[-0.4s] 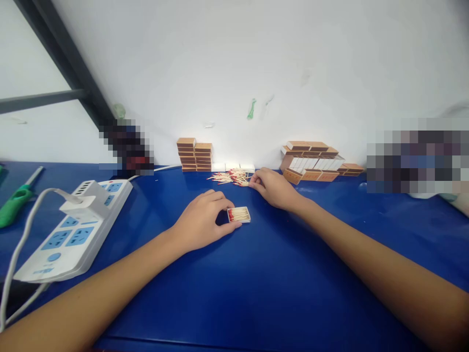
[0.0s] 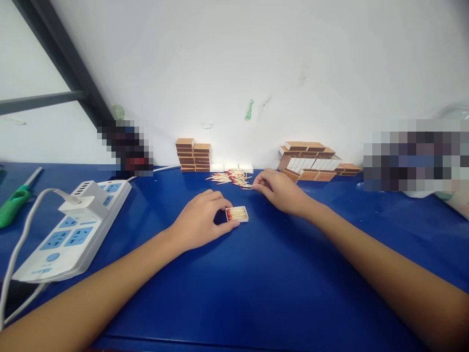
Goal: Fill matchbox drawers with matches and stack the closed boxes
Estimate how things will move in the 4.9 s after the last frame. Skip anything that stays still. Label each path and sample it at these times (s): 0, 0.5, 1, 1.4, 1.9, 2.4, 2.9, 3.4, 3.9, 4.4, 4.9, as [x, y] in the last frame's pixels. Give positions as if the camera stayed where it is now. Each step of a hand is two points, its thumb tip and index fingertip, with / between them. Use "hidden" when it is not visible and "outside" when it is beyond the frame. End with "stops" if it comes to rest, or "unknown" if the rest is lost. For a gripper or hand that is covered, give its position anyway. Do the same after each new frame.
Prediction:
white matchbox drawer: [237, 214] [237, 214] [237, 214] [237, 214] [237, 214] [236, 205] [234, 210] [233, 211] [237, 215] stops
brown matchbox sleeve: [347, 165] [347, 165] [347, 165] [348, 166] [348, 166] [347, 125] [258, 204] stops
red-tipped match: [248, 187] [237, 211] hidden hidden hidden hidden hidden hidden hidden hidden hidden
red-tipped match: hidden hidden hidden hidden hidden [248, 189] [248, 189] [245, 189] [236, 209] hidden hidden
left hand: [239, 222]/[233, 212] [238, 221]/[233, 212] [239, 222]/[233, 212] [242, 224]/[237, 213] [241, 222]/[237, 212] [237, 212]/[231, 203] [236, 217]/[229, 211] [236, 218]/[231, 211] [238, 220]/[230, 213] stops
right hand: [254, 186]/[257, 190] [242, 213]/[245, 217] [243, 212]/[241, 215] [314, 148]/[314, 154] [351, 167]/[352, 175] [350, 133]/[350, 138] [259, 192]/[263, 187] [251, 188]/[256, 192] [240, 208]/[244, 213] [242, 210]/[245, 217] [245, 213]/[246, 216]

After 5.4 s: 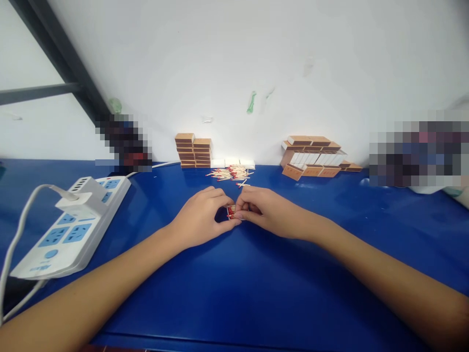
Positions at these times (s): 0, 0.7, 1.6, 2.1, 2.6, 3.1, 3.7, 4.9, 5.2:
red-tipped match: [243, 185] [243, 184] [238, 207] hidden hidden hidden hidden hidden hidden
right hand: [235, 213]/[240, 217] [243, 184]/[247, 187] [239, 207]/[244, 211] [244, 207]/[248, 209] [243, 207]/[246, 212] [239, 209]/[234, 216] [243, 212]/[233, 223] [244, 210]/[243, 213] [245, 211]/[247, 214]

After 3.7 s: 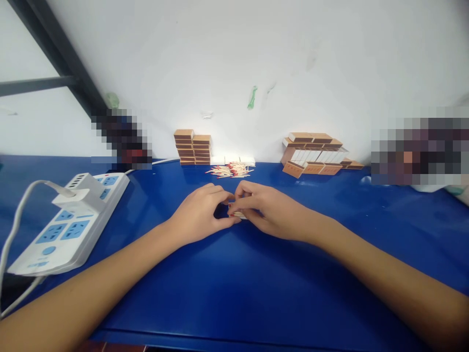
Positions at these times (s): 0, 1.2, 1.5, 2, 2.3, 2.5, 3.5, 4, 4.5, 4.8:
white matchbox drawer: [238, 212] [238, 212] [238, 212] [238, 212] [238, 212] [238, 212] [240, 206] [243, 195] stops
brown matchbox sleeve: hidden hidden hidden hidden hidden hidden [259, 203] [261, 193] [255, 192] [253, 192]
left hand: [239, 219]/[233, 209] [238, 220]/[232, 209] [238, 220]/[232, 209] [238, 220]/[233, 208] [237, 219]/[232, 209] [238, 219]/[232, 209] [240, 214]/[235, 204] [240, 203]/[234, 195] [242, 195]/[237, 189] [240, 192]/[236, 190]
right hand: [243, 210]/[233, 221] [244, 207]/[243, 211] [245, 209]/[247, 212] [245, 205]/[239, 208] [245, 207]/[235, 213] [246, 207]/[235, 214] [267, 210]/[260, 200] [268, 203]/[259, 190] [263, 201]/[255, 186] [261, 202]/[253, 187]

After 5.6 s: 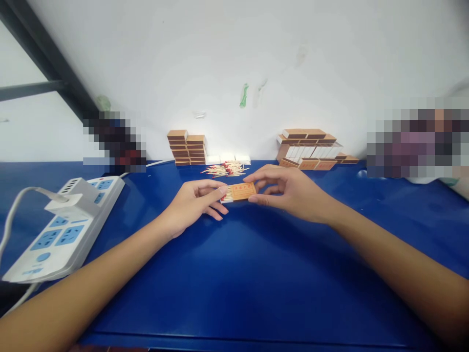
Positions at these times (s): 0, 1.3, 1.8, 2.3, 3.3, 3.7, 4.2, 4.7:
brown matchbox sleeve: [243, 192] [230, 171] [193, 135] stops
white matchbox drawer: [243, 158] [243, 158] [243, 158] [243, 158] [243, 161] [222, 203] [229, 209] [229, 209]
left hand: [231, 190]/[230, 191] [216, 176]/[218, 191] [226, 196]/[219, 211] [225, 199]/[220, 210] [221, 197]/[219, 194] [229, 210]/[225, 198] [229, 212]/[226, 202] [229, 212]/[226, 203]
right hand: [251, 200]/[244, 185] [231, 179]/[234, 162] [194, 140]/[196, 137] [245, 151]/[245, 153] [253, 167]/[254, 171] [234, 165]/[235, 160] [231, 172]/[233, 164] [231, 172]/[233, 168]

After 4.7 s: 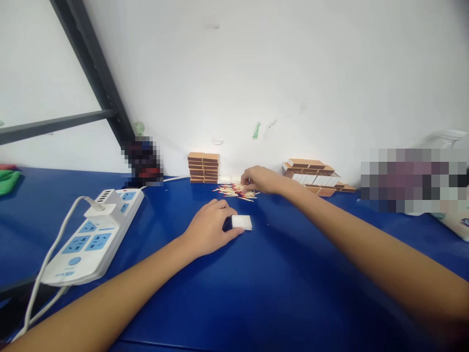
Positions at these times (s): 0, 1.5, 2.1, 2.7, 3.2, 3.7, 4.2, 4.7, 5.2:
bunch of red-tipped matches: [245, 188] [249, 214] [250, 226] [252, 227] [251, 227] [252, 227] stops
left hand: [243, 229]/[240, 220] [246, 232]/[241, 222] [252, 237]/[248, 224] [254, 240]/[248, 226] [254, 239]/[249, 226] [254, 238]/[249, 226] [255, 242]/[248, 224] [249, 236]/[240, 234] [246, 224]/[237, 228]
right hand: [242, 191]/[244, 188] [250, 216]/[260, 222] [262, 228]/[256, 226] [260, 225]/[258, 222] [265, 227]/[261, 227] [262, 226]/[261, 230] [262, 229]/[259, 231] [267, 232]/[268, 234] [270, 224]/[273, 226]

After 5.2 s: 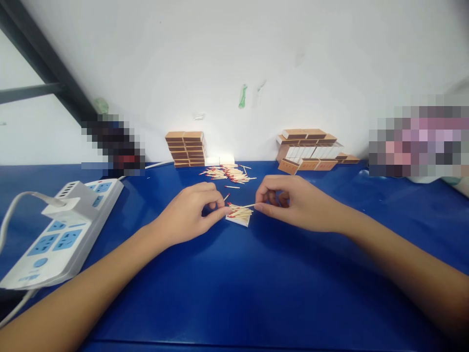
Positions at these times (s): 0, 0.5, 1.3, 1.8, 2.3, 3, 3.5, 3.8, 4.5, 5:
left hand: [230, 209]/[221, 214] [237, 200]/[228, 211] [229, 193]/[225, 206] [242, 208]/[234, 209] [239, 226]/[234, 209] [243, 231]/[235, 218] [238, 222]/[239, 221] [238, 218]/[234, 221] [237, 217]/[237, 216] [240, 219]/[238, 212]
right hand: [258, 206]/[262, 208] [241, 215]/[245, 216] [238, 214]/[245, 216] [239, 196]/[239, 202] [246, 209]/[243, 210] [244, 233]/[245, 221] [246, 225]/[240, 217] [245, 226]/[241, 216] [247, 220]/[247, 215] [247, 211]/[246, 210]

